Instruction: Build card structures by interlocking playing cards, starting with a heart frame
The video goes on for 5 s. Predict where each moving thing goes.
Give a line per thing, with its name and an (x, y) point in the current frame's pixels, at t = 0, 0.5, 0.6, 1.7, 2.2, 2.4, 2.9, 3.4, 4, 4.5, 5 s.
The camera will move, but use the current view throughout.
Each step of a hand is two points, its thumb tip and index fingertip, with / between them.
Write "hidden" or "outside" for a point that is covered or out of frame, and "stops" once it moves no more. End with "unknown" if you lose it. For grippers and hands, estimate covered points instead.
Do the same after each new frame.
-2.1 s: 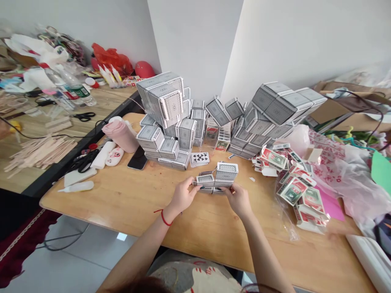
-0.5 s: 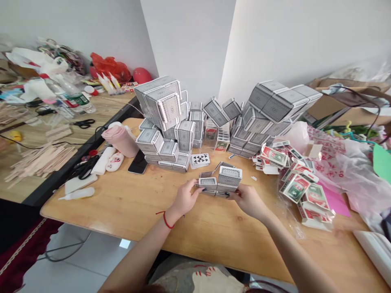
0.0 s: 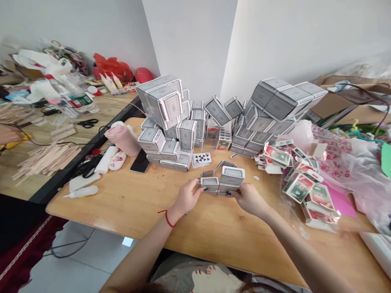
interlocked playing-card heart frame: (221, 180) (222, 182) (223, 182) (225, 178) (226, 176) (226, 176) (227, 175) (228, 174) (226, 175) (224, 171) (223, 171)
left hand: (204, 189)/(204, 185) (204, 189)/(206, 186) (204, 189)/(207, 186) (216, 196)/(210, 180) (217, 195)/(211, 175) (216, 194)/(214, 177) (218, 190)/(210, 172) (219, 190)/(211, 173) (214, 190)/(213, 175) (208, 189)/(218, 176) (218, 195)/(211, 168)
right hand: (236, 193)/(231, 197) (230, 195)/(225, 194) (229, 196)/(224, 193) (214, 195)/(248, 174) (217, 190)/(244, 175) (215, 191)/(241, 174) (221, 189)/(251, 182) (222, 189)/(249, 186) (217, 189)/(242, 179) (214, 189)/(239, 172) (216, 191)/(242, 174)

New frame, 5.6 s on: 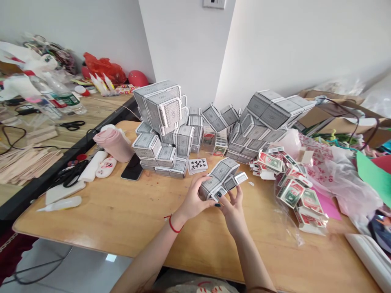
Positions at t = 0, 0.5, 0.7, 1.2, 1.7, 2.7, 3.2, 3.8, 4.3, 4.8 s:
interlocked playing-card heart frame: (222, 180) (222, 180) (221, 180) (216, 178) (214, 179) stops
left hand: (218, 204)/(212, 179) (217, 204)/(213, 179) (217, 205)/(209, 175) (214, 203)/(208, 182) (206, 188)/(205, 185) (205, 185)/(205, 185) (203, 185)/(204, 185) (201, 184)/(203, 185) (201, 184)/(202, 177) (199, 185)/(199, 178)
right hand: (222, 194)/(236, 182) (220, 194)/(233, 183) (222, 194)/(235, 185) (218, 199)/(224, 191) (215, 204)/(215, 189) stops

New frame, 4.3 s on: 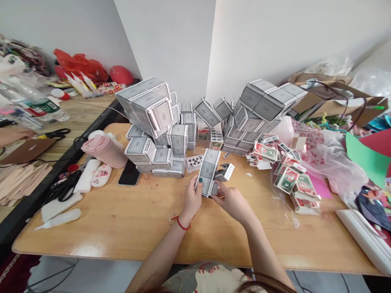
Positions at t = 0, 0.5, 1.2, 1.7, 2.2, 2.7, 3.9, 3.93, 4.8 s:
interlocked playing-card heart frame: (211, 173) (211, 174) (212, 172) (212, 171) (210, 169) (210, 170) (219, 173) (219, 173) (211, 186)
left hand: (200, 182)/(201, 175) (199, 183)/(198, 176) (198, 179)/(199, 175) (198, 177)/(201, 177) (197, 173)/(202, 176) (197, 173)/(201, 177) (213, 180)/(214, 170) (215, 184)/(215, 171) (203, 184)/(201, 176)
right hand: (214, 197)/(212, 183) (215, 197)/(212, 183) (214, 197)/(212, 181) (214, 195)/(213, 180) (217, 188)/(224, 177) (215, 189)/(211, 183) (220, 189)/(227, 187) (221, 189)/(229, 187) (214, 205)/(216, 183)

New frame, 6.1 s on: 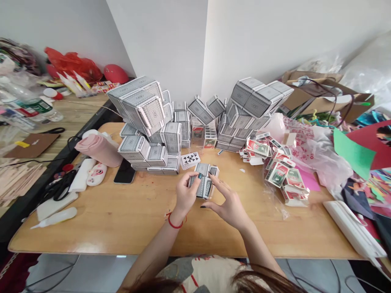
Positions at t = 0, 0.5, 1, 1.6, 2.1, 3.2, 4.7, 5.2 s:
left hand: (199, 179)/(199, 175) (198, 179)/(199, 176) (200, 180)/(200, 178) (201, 181)/(201, 178) (200, 181)/(200, 178) stops
right hand: (205, 202)/(209, 176) (209, 201)/(210, 181) (210, 202)/(210, 181) (208, 201)/(212, 185) (206, 203)/(209, 185) (206, 204)/(211, 183) (212, 190)/(207, 186) (212, 188)/(207, 185)

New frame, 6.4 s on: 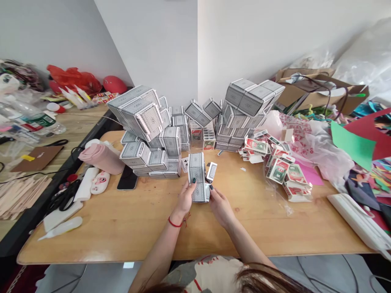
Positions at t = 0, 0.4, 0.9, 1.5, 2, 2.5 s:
left hand: (195, 183)/(197, 177) (200, 187)/(202, 181) (202, 186)/(205, 184) (202, 184)/(205, 184) (203, 185)/(206, 184) (204, 185)/(205, 180)
right hand: (211, 188)/(205, 185) (212, 192)/(208, 190) (212, 191)/(208, 192) (212, 191)/(209, 193) (210, 191)/(208, 192) (211, 192)/(217, 172)

